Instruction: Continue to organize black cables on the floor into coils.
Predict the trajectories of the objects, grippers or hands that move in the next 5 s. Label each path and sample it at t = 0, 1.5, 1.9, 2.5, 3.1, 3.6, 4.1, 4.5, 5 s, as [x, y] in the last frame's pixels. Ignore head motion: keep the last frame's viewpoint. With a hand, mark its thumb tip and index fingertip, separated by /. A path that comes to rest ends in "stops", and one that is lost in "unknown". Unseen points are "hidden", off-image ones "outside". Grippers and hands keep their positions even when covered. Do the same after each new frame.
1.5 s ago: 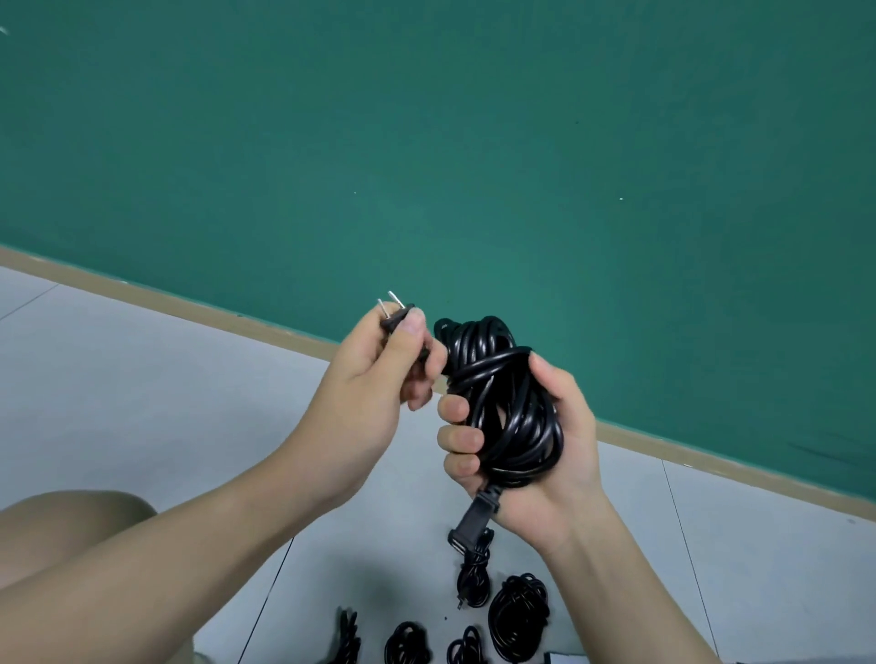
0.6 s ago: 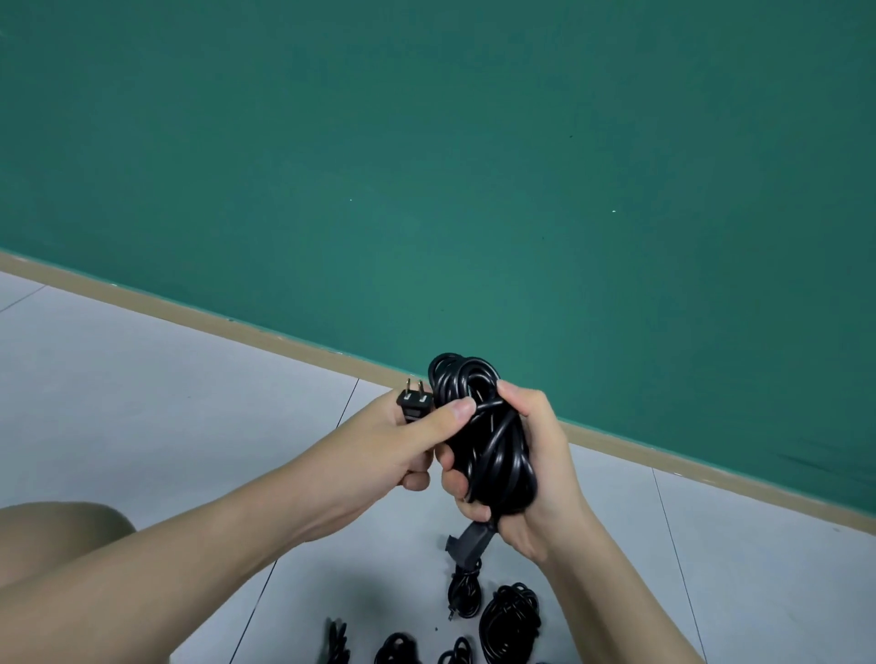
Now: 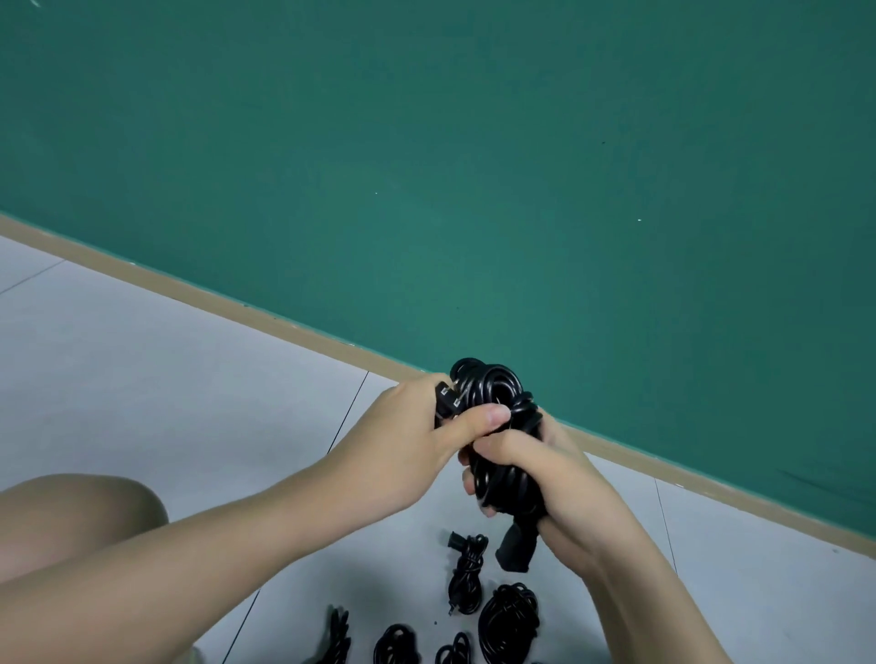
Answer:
coiled black power cable: [498, 433] [519, 405] [506, 407] [518, 405] [527, 405] [527, 405] [536, 411] [527, 413] [535, 416]
left hand: [508, 403]/[472, 438] [499, 430]/[491, 429] [488, 431]/[478, 446] [495, 452]/[477, 438] [522, 441]/[488, 437] [517, 433]/[478, 413] [517, 426]/[480, 440] [528, 436]/[459, 440] [501, 398]/[438, 422]
right hand: [474, 449]/[463, 431] [504, 426]/[473, 396] [497, 428]/[469, 398] [506, 435]/[485, 402] [510, 422]/[493, 403] [507, 432]/[474, 396] [553, 394]/[489, 404] [555, 373]/[474, 400] [541, 416]/[474, 407]

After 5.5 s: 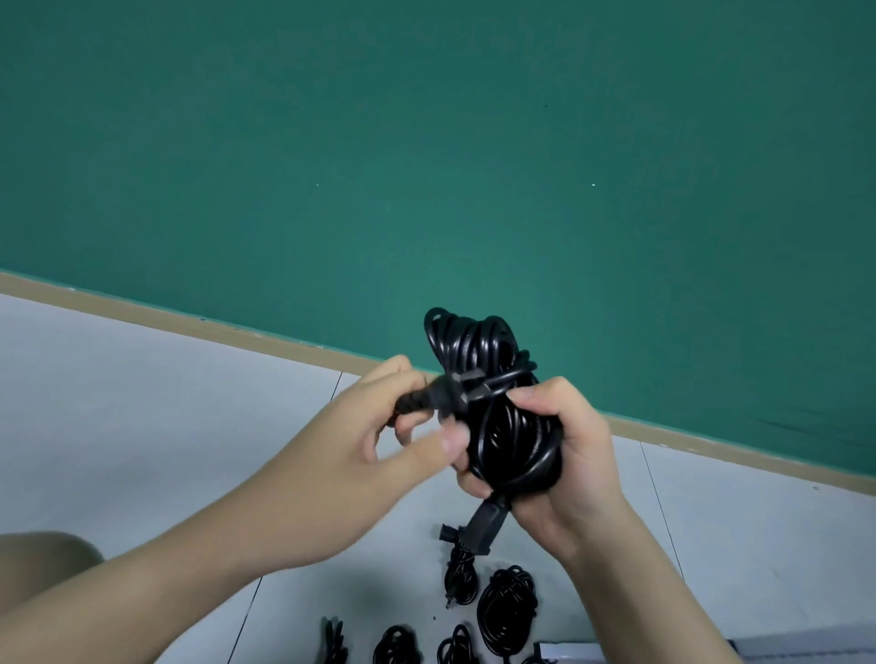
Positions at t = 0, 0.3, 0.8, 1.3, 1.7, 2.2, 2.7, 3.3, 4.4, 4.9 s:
coiled black power cable: [495, 401] [500, 399] [492, 393] [467, 406] [470, 406] [450, 406] [471, 405] [483, 421] [493, 420] [486, 421]
left hand: [465, 422]/[453, 455] [451, 391]/[476, 460] [472, 428]/[454, 427] [476, 434]/[415, 446] [476, 430]/[417, 441] [465, 405]/[399, 443] [461, 414]/[436, 451] [470, 427]/[452, 438] [449, 414]/[471, 404] [471, 454]/[460, 431]
right hand: [492, 400]/[447, 413] [498, 392]/[454, 392] [484, 399]/[468, 387] [473, 419]/[458, 413] [486, 389]/[461, 405] [476, 354]/[425, 424] [488, 354]/[441, 402] [488, 366]/[446, 405] [508, 359]/[448, 393] [473, 393]/[443, 394]

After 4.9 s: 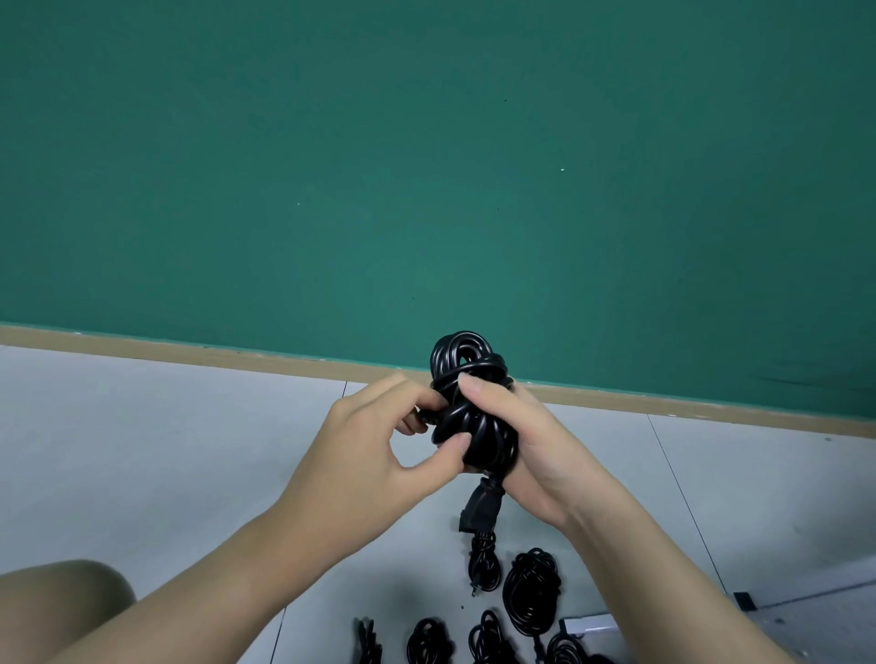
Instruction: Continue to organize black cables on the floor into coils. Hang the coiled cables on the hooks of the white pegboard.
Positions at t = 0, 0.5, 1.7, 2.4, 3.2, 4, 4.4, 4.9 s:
coiled black power cable: [474, 405] [460, 405] [474, 396] [475, 402] [491, 464] [763, 618] outside outside
left hand: [462, 437]/[450, 417] [425, 417]/[422, 422] [459, 416]/[461, 391] [444, 440]/[441, 495] [505, 484]/[486, 472] outside/[777, 605] outside/[875, 656] outside
right hand: [456, 380]/[434, 386] [456, 439]/[429, 400] [447, 383]/[437, 371] [444, 415]/[451, 391] [491, 452]/[491, 448] [766, 630]/[767, 606] outside outside/[874, 660]

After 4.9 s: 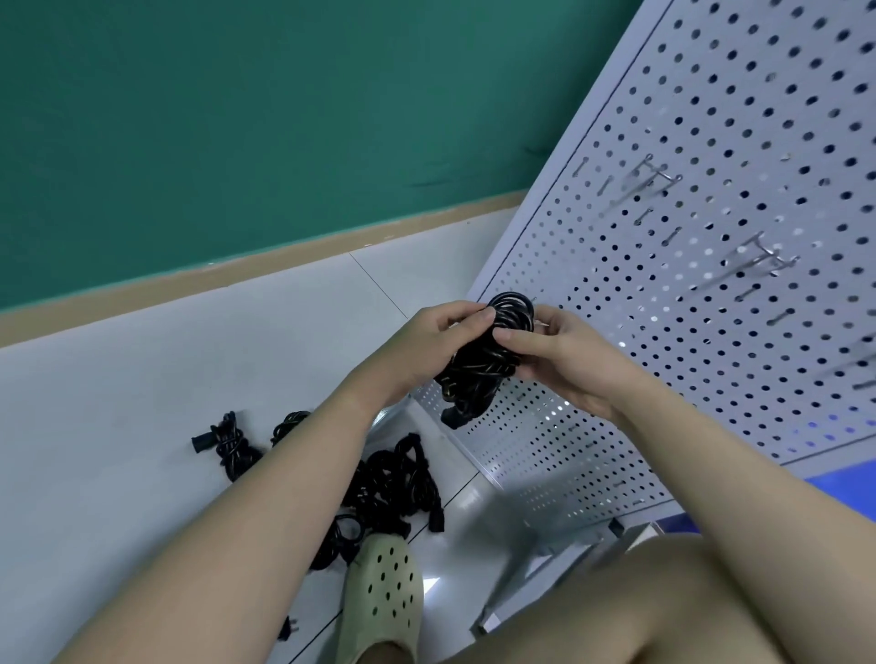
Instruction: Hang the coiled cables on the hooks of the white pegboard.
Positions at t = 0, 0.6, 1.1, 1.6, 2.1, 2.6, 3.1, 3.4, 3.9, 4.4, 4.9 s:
coiled black power cable: [486, 355] [494, 350] [506, 335] [547, 350] stops
round coiled black power cable: [290, 427] [290, 427] [290, 427] [290, 427] [290, 427] [284, 444] [289, 439] [312, 366] [428, 426] [531, 448] [604, 429]
left hand: [491, 312]/[497, 312] [500, 312]/[515, 312] [509, 312]/[520, 316] [375, 333]/[386, 328] [209, 471]/[217, 476] [251, 444]/[263, 452] [286, 424]/[288, 410] [307, 363]/[310, 376] [424, 382]/[401, 378] [520, 378]/[507, 394] [556, 374]/[565, 374]
right hand: [498, 338]/[488, 324] [510, 332]/[521, 313] [516, 334]/[543, 303] [441, 370]/[441, 378] [303, 493]/[306, 498] [297, 447]/[312, 443] [302, 442]/[320, 417] [319, 355]/[342, 347] [438, 439]/[461, 318] [494, 489]/[539, 445] [597, 441]/[588, 402]

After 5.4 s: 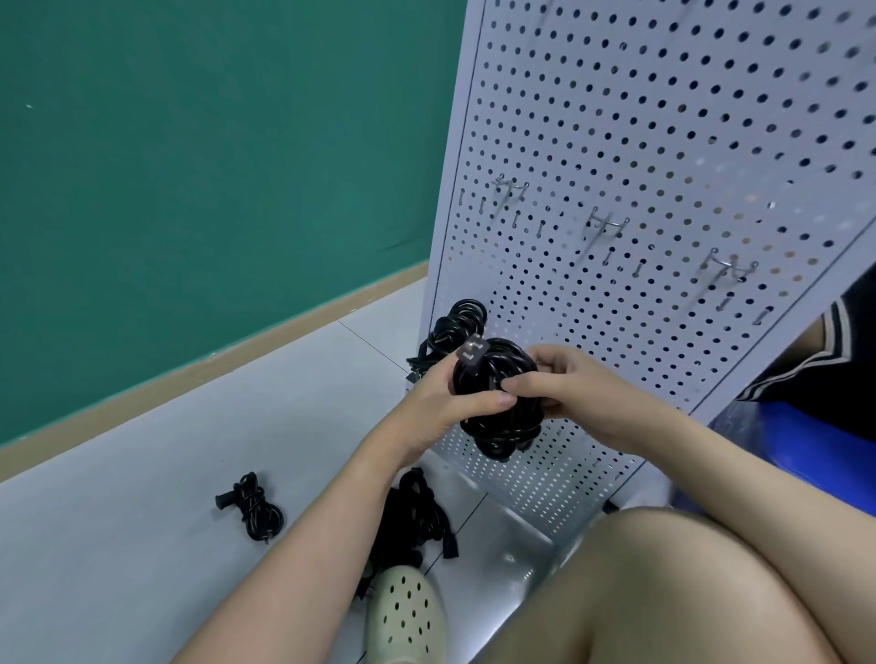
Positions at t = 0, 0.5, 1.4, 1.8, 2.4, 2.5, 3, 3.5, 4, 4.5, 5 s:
round coiled black power cable: [498, 397] [502, 393] [511, 396] [508, 398] [515, 395] [515, 394] [517, 395] [509, 397] [511, 402] [517, 403] [518, 402]
left hand: [507, 396]/[505, 365] [499, 369]/[503, 358] [501, 369]/[507, 359] [496, 395]/[496, 374] [497, 388]/[492, 358] [500, 384]/[493, 357] [500, 386]/[497, 363] [489, 414]/[487, 386] [500, 402]/[490, 382] [509, 391]/[507, 370] [508, 370]/[509, 367]
right hand: [502, 386]/[510, 383] [500, 368]/[502, 380] [507, 372]/[521, 355] [507, 385]/[527, 357] [513, 406]/[523, 368] [514, 405]/[523, 368] [513, 409]/[529, 356] [511, 410]/[528, 351] [498, 425]/[509, 365] [521, 397]/[513, 364] [532, 390]/[519, 364]

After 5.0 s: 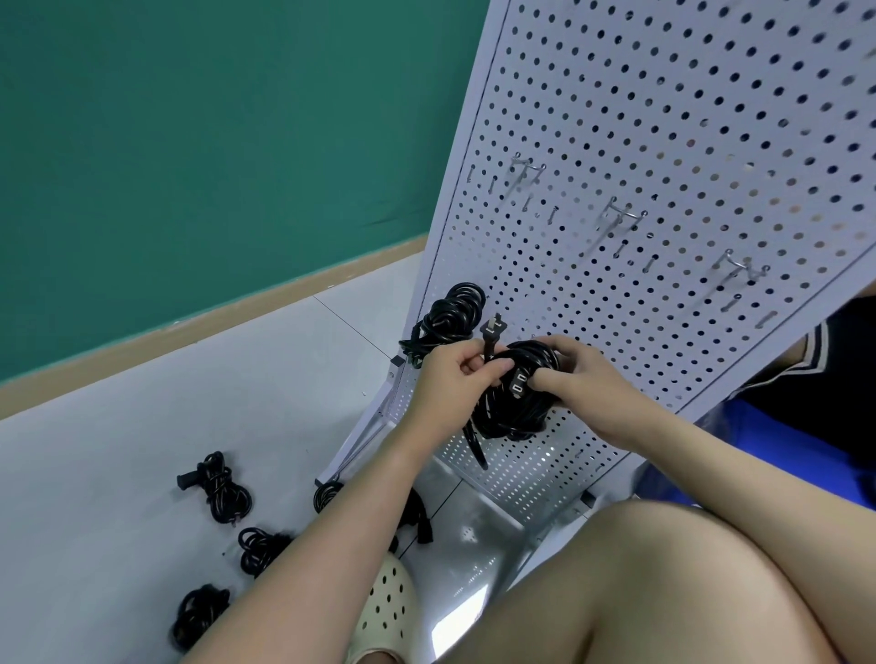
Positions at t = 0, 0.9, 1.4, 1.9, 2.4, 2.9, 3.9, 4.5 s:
round coiled black power cable: [517, 392] [526, 393] [527, 401] [533, 403] [535, 400] [532, 396] [516, 398] [520, 399]
left hand: [509, 358]/[510, 356] [526, 361]/[517, 353] [533, 368]/[535, 341] [543, 367]/[549, 345] [539, 376]/[538, 345] [535, 374]/[535, 346] [500, 385]/[523, 349] [503, 387]/[524, 355]
right hand: [530, 380]/[519, 353] [541, 375]/[526, 356] [544, 379]/[520, 362] [551, 375]/[525, 349] [549, 376]/[526, 353] [550, 374]/[521, 351] [535, 378]/[505, 354] [538, 377]/[502, 362]

